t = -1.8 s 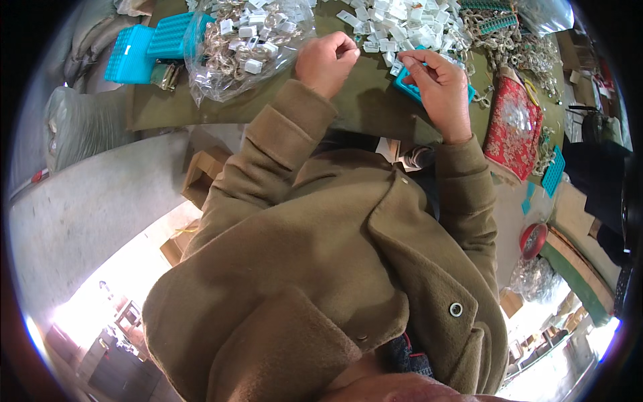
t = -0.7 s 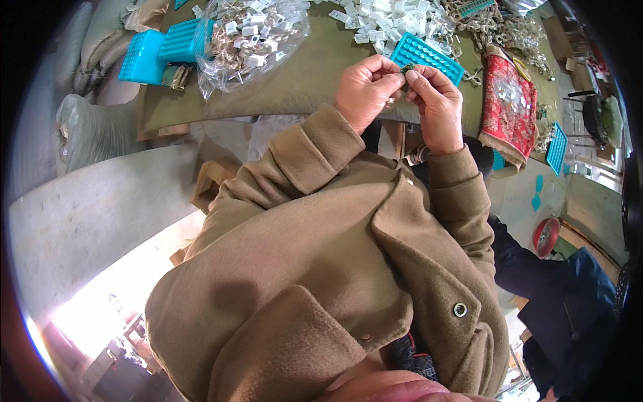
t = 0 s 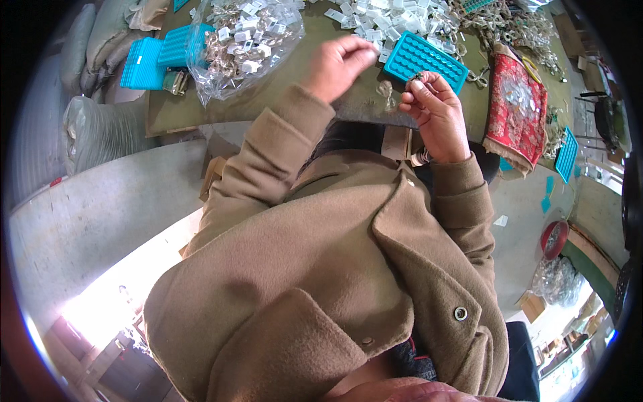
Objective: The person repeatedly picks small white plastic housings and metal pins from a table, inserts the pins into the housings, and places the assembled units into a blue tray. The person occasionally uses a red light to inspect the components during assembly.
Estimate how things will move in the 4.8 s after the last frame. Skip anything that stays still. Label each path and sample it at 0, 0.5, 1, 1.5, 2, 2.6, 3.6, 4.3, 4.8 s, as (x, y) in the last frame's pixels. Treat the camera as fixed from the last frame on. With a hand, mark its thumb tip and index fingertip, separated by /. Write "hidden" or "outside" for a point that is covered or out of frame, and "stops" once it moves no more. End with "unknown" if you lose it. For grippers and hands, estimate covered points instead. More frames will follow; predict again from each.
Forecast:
empty blue plastic tray: (427, 62) (427, 62) (427, 62) (427, 62) (427, 62) (427, 62) (427, 62) (428, 64) (512, 84)
coiled LED wire with circuit board: (389, 92) (395, 103) (401, 117) (403, 122) (404, 119) (414, 113) (397, 101) (398, 114) (406, 134)
white hinged plastic housing: hidden (364, 47) (396, 65) (399, 73) (405, 69) (392, 74) (378, 65) (383, 79) (404, 96)
left hand: (372, 56)/(376, 51) (354, 40)/(365, 42) (392, 79)/(398, 68) (387, 79)/(397, 65) (392, 81)/(400, 64) (389, 77)/(395, 76) (363, 63)/(378, 67) (377, 87)/(386, 85) (395, 104)/(403, 100)
right hand: (417, 81)/(419, 80) (404, 77)/(405, 77) (407, 82)/(406, 84) (412, 88)/(407, 90) (405, 86)/(402, 86) (411, 93)/(409, 82) (414, 92)/(414, 91) (439, 85)/(444, 83) (526, 109)/(519, 100)

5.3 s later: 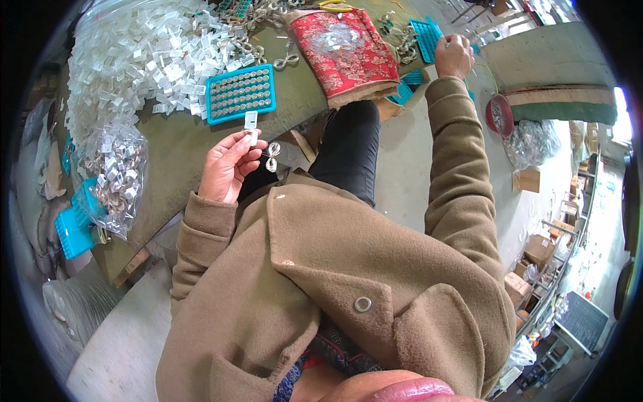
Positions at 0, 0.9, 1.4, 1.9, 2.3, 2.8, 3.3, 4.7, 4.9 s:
empty blue plastic tray: (442, 42) (428, 43) stops
coiled LED wire with circuit board: (272, 156) (263, 161) (266, 161) (262, 156) (259, 155) (265, 151) (252, 156) hidden hidden
white hinged plastic housing: (251, 128) (239, 131) (245, 129) (241, 119) (244, 116) (247, 118) (239, 120) stops
left hand: (245, 140)/(254, 131) (236, 144)/(246, 136) (242, 141)/(251, 133) (241, 131)/(248, 125) (244, 133)/(247, 121) (245, 133)/(252, 122) (232, 127)/(242, 124) (232, 137)/(238, 122) (232, 134)/(242, 124)
right hand: (441, 36)/(445, 37) (283, 86)/(283, 85) (270, 98)/(266, 90) (265, 104)/(265, 95) (250, 128)/(247, 119) (257, 132)/(252, 125) (264, 99)/(261, 93) (239, 120)/(236, 103) (239, 121)/(235, 113)

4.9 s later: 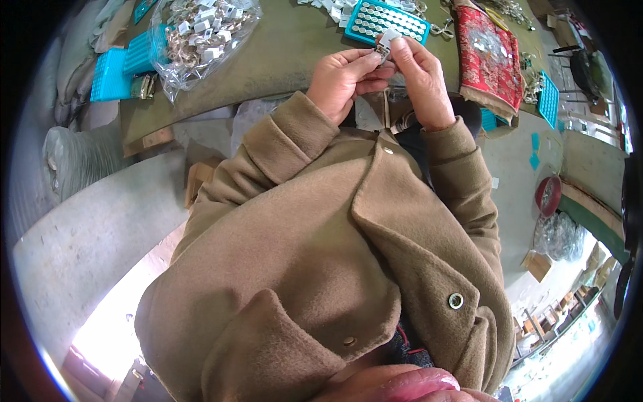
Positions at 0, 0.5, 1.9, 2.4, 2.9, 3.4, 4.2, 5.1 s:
coiled LED wire with circuit board: hidden (389, 99) (407, 107) (401, 108) (401, 109) (403, 103) (389, 97) (389, 81)
white hinged plastic housing: (386, 43) (394, 58) (430, 79) (428, 79) (430, 81) (429, 72) (411, 65) (407, 40)
left hand: (374, 55)/(385, 53) (378, 57)/(386, 61) (429, 76)/(436, 87) (429, 76)/(433, 88) (430, 78)/(436, 88) (423, 61)/(436, 77) (406, 52)/(413, 63) (408, 31)/(414, 41)
right hand: (389, 48)/(384, 40) (401, 50)/(382, 46) (490, 71)/(492, 71) (475, 76)/(476, 74) (473, 70)/(476, 68) (483, 76)/(477, 65) (425, 66)/(424, 61) (449, 23)/(450, 32)

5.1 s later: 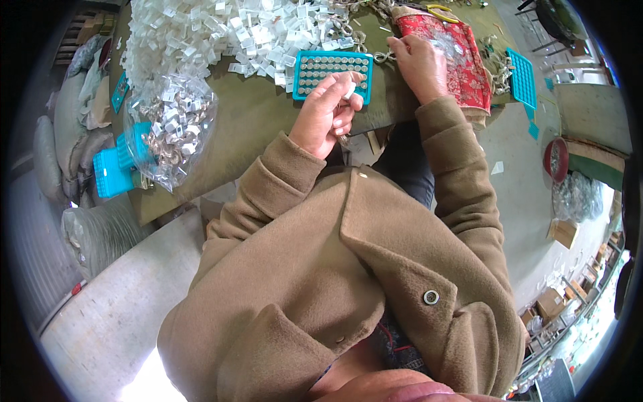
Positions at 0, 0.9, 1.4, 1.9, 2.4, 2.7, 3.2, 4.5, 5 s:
coiled LED wire with circuit board: (343, 139) (338, 144) (338, 164) (328, 156) (311, 162) (302, 166) hidden (297, 157) (300, 149)
white hinged plastic housing: (349, 89) (342, 87) (349, 109) (344, 106) hidden hidden hidden hidden hidden
coiled LED wire with circuit board: (384, 56) (361, 119) hidden hidden hidden hidden (338, 152) (332, 145) (323, 148)
white hinged plastic housing: hidden hidden hidden hidden hidden hidden (258, 77) (299, 101) (298, 85)
left hand: (346, 81)/(357, 86) (338, 92)/(351, 82) (344, 106)/(346, 114) (334, 106)/(336, 108) (334, 109)/(331, 108) (323, 124)/(322, 124) (262, 75)/(258, 72) (301, 104)/(304, 92) (298, 102)/(302, 89)
right hand: (393, 42)/(399, 49) (370, 79)/(371, 72) (360, 106)/(353, 94) (355, 102)/(359, 98) (347, 105)/(352, 104) (342, 104)/(345, 102) (334, 129)/(336, 129) (320, 103)/(316, 104) (319, 105)/(313, 105)

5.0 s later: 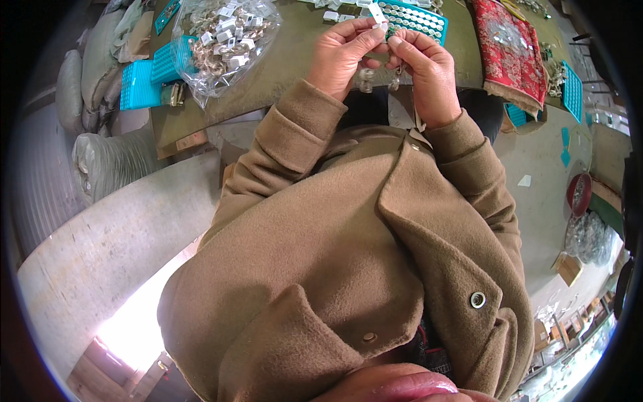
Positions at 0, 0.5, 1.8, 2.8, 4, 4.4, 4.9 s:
coiled LED wire with circuit board: (366, 79) hidden (374, 100) (370, 104) stops
coiled LED wire with circuit board: (396, 78) (407, 79) (402, 65) (398, 84) (392, 80) (397, 77) (391, 73)
white hinged plastic housing: (379, 18) (393, 21) (373, 32) (387, 48) (391, 45) (388, 45) (383, 41)
left hand: (377, 32)/(380, 24) (382, 35)/(386, 23) (357, 30)/(373, 31) (383, 58)/(389, 57) (386, 59)/(392, 52) (380, 52)/(387, 52) (375, 48)/(384, 50)
right hand: (399, 39)/(391, 38) (396, 39)/(392, 38) (396, 51)/(401, 44) (417, 41)/(420, 37) (396, 59)/(397, 50) (409, 47)/(405, 40) (409, 35)/(407, 29)

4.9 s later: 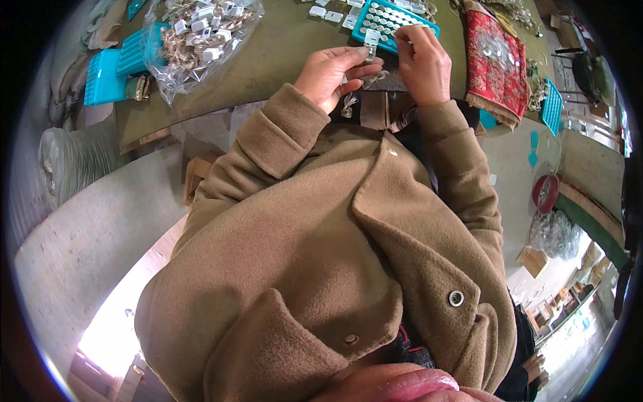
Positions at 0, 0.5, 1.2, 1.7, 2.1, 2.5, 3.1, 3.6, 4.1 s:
coiled LED wire with circuit board: (348, 105) (355, 110) (365, 117) (375, 139) (388, 135) (389, 131) (402, 118) (400, 121) (394, 121)
white hinged plastic housing: hidden hidden hidden (369, 91) (376, 96) (385, 90) (406, 92) (404, 95) hidden
coiled LED wire with circuit board: (375, 77) (378, 85) (393, 90) (397, 102) (400, 99) (414, 93) (417, 108) (416, 112) (406, 100)
white hinged plastic housing: (371, 43) (382, 46) (392, 44) (409, 67) (409, 68) (421, 71) (438, 78) (436, 78) (430, 64)
left hand: (362, 51)/(370, 52) (377, 59)/(382, 56) (383, 55)/(391, 52) (390, 64)/(401, 68) (394, 55)/(400, 64) (403, 54)/(411, 70) (436, 71)/(440, 82) (429, 66)/(440, 81) (423, 54)/(430, 65)
right hand: (398, 40)/(398, 33) (392, 57)/(389, 51) (400, 48)/(392, 49) (417, 57)/(399, 51) (411, 80)/(404, 52) (421, 80)/(423, 59) (485, 78)/(489, 76) (496, 80)/(494, 75) (451, 71)/(447, 67)

